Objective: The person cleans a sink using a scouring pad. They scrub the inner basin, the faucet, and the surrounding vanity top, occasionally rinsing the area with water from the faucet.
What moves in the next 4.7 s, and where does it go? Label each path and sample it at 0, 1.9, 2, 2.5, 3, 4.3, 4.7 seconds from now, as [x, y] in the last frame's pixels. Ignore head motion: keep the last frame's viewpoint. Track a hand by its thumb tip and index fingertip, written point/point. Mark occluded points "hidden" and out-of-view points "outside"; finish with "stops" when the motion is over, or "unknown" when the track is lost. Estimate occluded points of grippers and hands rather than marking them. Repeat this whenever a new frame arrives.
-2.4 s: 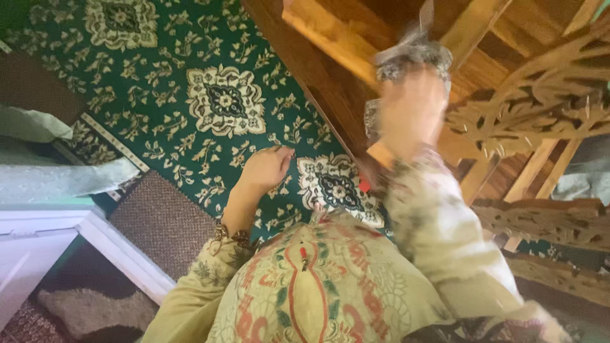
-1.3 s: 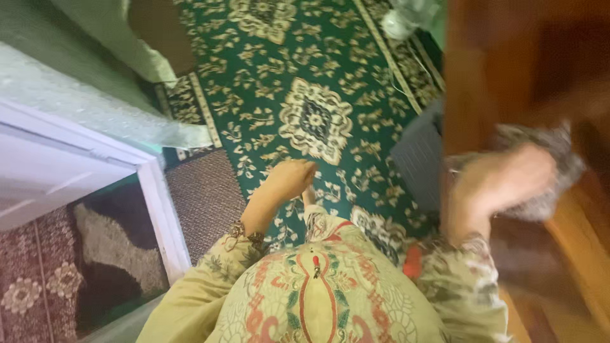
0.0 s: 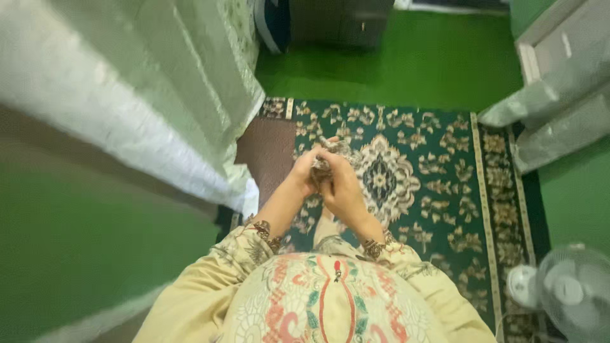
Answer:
steel wool scouring pad: [322, 164] outside outside outside outside hidden hidden
left hand: [320, 148]/[332, 144] outside outside outside outside outside outside
right hand: [328, 178]/[327, 154] outside outside outside outside unknown

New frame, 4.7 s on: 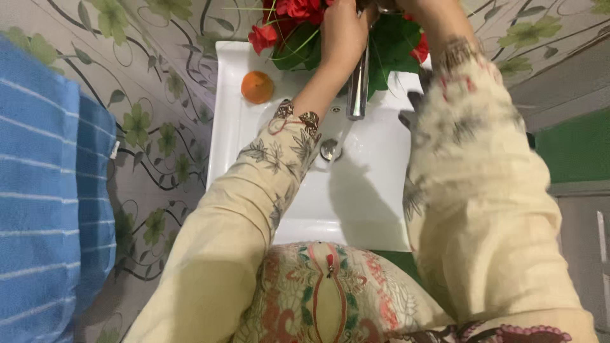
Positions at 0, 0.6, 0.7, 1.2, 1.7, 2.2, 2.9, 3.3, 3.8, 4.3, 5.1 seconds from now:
steel wool scouring pad: hidden [387, 20] [388, 20] [339, 156] [332, 125] [299, 88] [268, 52] [227, 163] [232, 158] [332, 148] [252, 116]
round orange soap: [257, 87] [257, 87] [257, 87] [257, 87] [257, 87] [268, 93] [229, 104] [192, 96] [207, 118] [226, 88] [206, 110]
left hand: [366, 8]/[358, 2] [366, 14]/outside [363, 11]/outside [338, 89]/[334, 73] [335, 127]/[336, 112] [275, 107]/[255, 73] [235, 106]/[221, 86] [190, 94]/[175, 81] [207, 113]/[194, 98] [229, 89]/[220, 72] [210, 106]/[197, 90]

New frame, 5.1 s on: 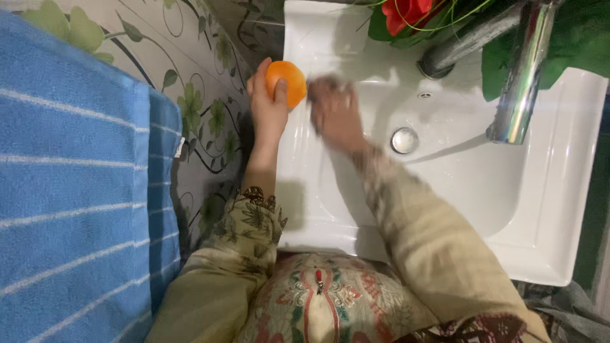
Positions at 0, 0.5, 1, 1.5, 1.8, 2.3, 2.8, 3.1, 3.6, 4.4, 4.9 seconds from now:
steel wool scouring pad: [325, 91] [301, 215] [416, 134] [420, 123] [413, 124] [419, 138] [426, 156] [420, 153] [436, 126] [442, 132] [421, 131]
round orange soap: [284, 85] [282, 85] [320, 115] [358, 116] [358, 116] [358, 116] [399, 141] [413, 63] [393, 157] stops
left hand: [281, 78]/[267, 57] [278, 79]/[265, 57] [348, 108]/[345, 88] [409, 112]/[422, 108] [411, 116]/[420, 114] [398, 132]/[406, 131] [375, 143]/[376, 116] [400, 85]/[385, 47] [457, 179]/[458, 172] [529, 318]/[572, 292] [483, 220]/[486, 205]
right hand: [315, 109]/[313, 81] [302, 228]/[292, 206] [440, 118]/[427, 116] [427, 124]/[428, 111] [436, 127]/[432, 110] [434, 117]/[425, 122] [419, 147]/[415, 139] [417, 141]/[414, 128] [433, 106]/[431, 94] [437, 133]/[435, 121] [436, 152]/[429, 148]

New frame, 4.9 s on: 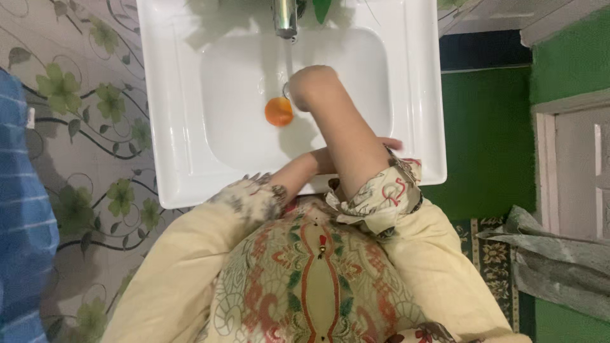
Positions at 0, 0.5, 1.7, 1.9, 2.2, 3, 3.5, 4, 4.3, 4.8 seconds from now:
steel wool scouring pad: [298, 82] [258, 80] hidden hidden hidden hidden [218, 69] [309, 62] [293, 61] [312, 73]
left hand: [363, 153]/[368, 140] [343, 196]/[351, 165] [264, 156]/[259, 141] [252, 122]/[259, 125] [291, 135]/[302, 116] [305, 172]/[313, 154] [328, 203]/[351, 176] [291, 222]/[290, 203] [266, 238]/[287, 220] [298, 60]/[306, 62]
right hand: [312, 99]/[309, 97] [261, 84]/[253, 80] [246, 57]/[248, 52] [255, 58]/[256, 52] [264, 60]/[262, 50] [231, 52]/[233, 45] [208, 66]/[211, 59] [297, 61]/[295, 56] [295, 43]/[291, 46] [316, 48]/[308, 54]

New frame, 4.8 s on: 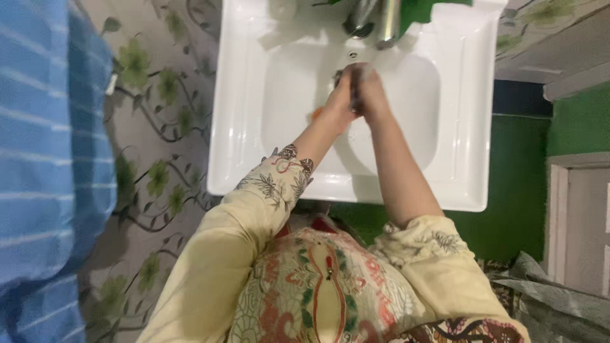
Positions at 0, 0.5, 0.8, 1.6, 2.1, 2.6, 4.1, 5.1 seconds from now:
steel wool scouring pad: [356, 86] [403, 44] [402, 41] [488, 13] [506, 9] [411, 36] [235, 39] [310, 92]
round orange soap: [317, 115] [332, 105] [328, 113] [338, 128] [340, 122] [344, 115] [248, 130] [274, 65]
left hand: [347, 71]/[351, 74] [337, 109]/[322, 91] [327, 137]/[312, 103] [336, 146]/[327, 119] [334, 140]/[329, 116] [342, 130]/[331, 105] [261, 151]/[242, 117] [283, 84]/[264, 46]
right hand: [365, 62]/[355, 67] [396, 48]/[405, 25] [396, 49]/[399, 41] [490, 15]/[483, 6] [508, 8]/[507, 5] [408, 38]/[415, 27] [228, 54]/[224, 32] [310, 85]/[307, 78]

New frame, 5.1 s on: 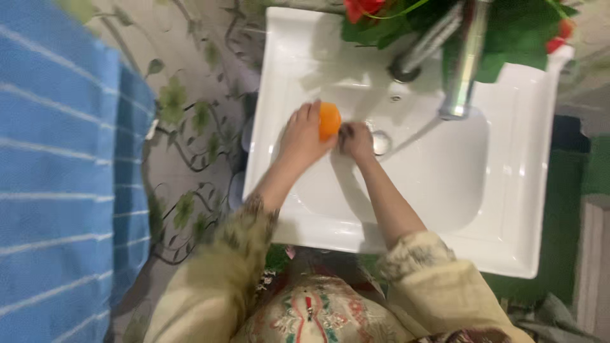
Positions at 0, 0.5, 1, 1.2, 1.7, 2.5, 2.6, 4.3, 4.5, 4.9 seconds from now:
steel wool scouring pad: [347, 137] [421, 73] [402, 94] [503, 99] [472, 85] [535, 67] [545, 74] [465, 127] [480, 127] [501, 127]
round orange soap: [327, 121] [355, 67] [367, 76] [358, 66] [358, 66] [358, 66] [358, 66] hidden hidden hidden
left hand: [332, 138]/[316, 100] [354, 81]/[351, 50] [366, 87]/[364, 67] [366, 107]/[368, 87] [378, 172]/[381, 164] [385, 171]/[385, 169] [386, 172]/[388, 170] unknown
right hand: [348, 130]/[345, 123] [446, 92]/[439, 84] [411, 110]/[409, 104] [490, 110]/[494, 94] [470, 83]/[467, 78] [541, 65]/[534, 64] [561, 69]/[564, 64] [477, 106]/[476, 111] [492, 153]/[492, 142] [496, 139]/[513, 116]

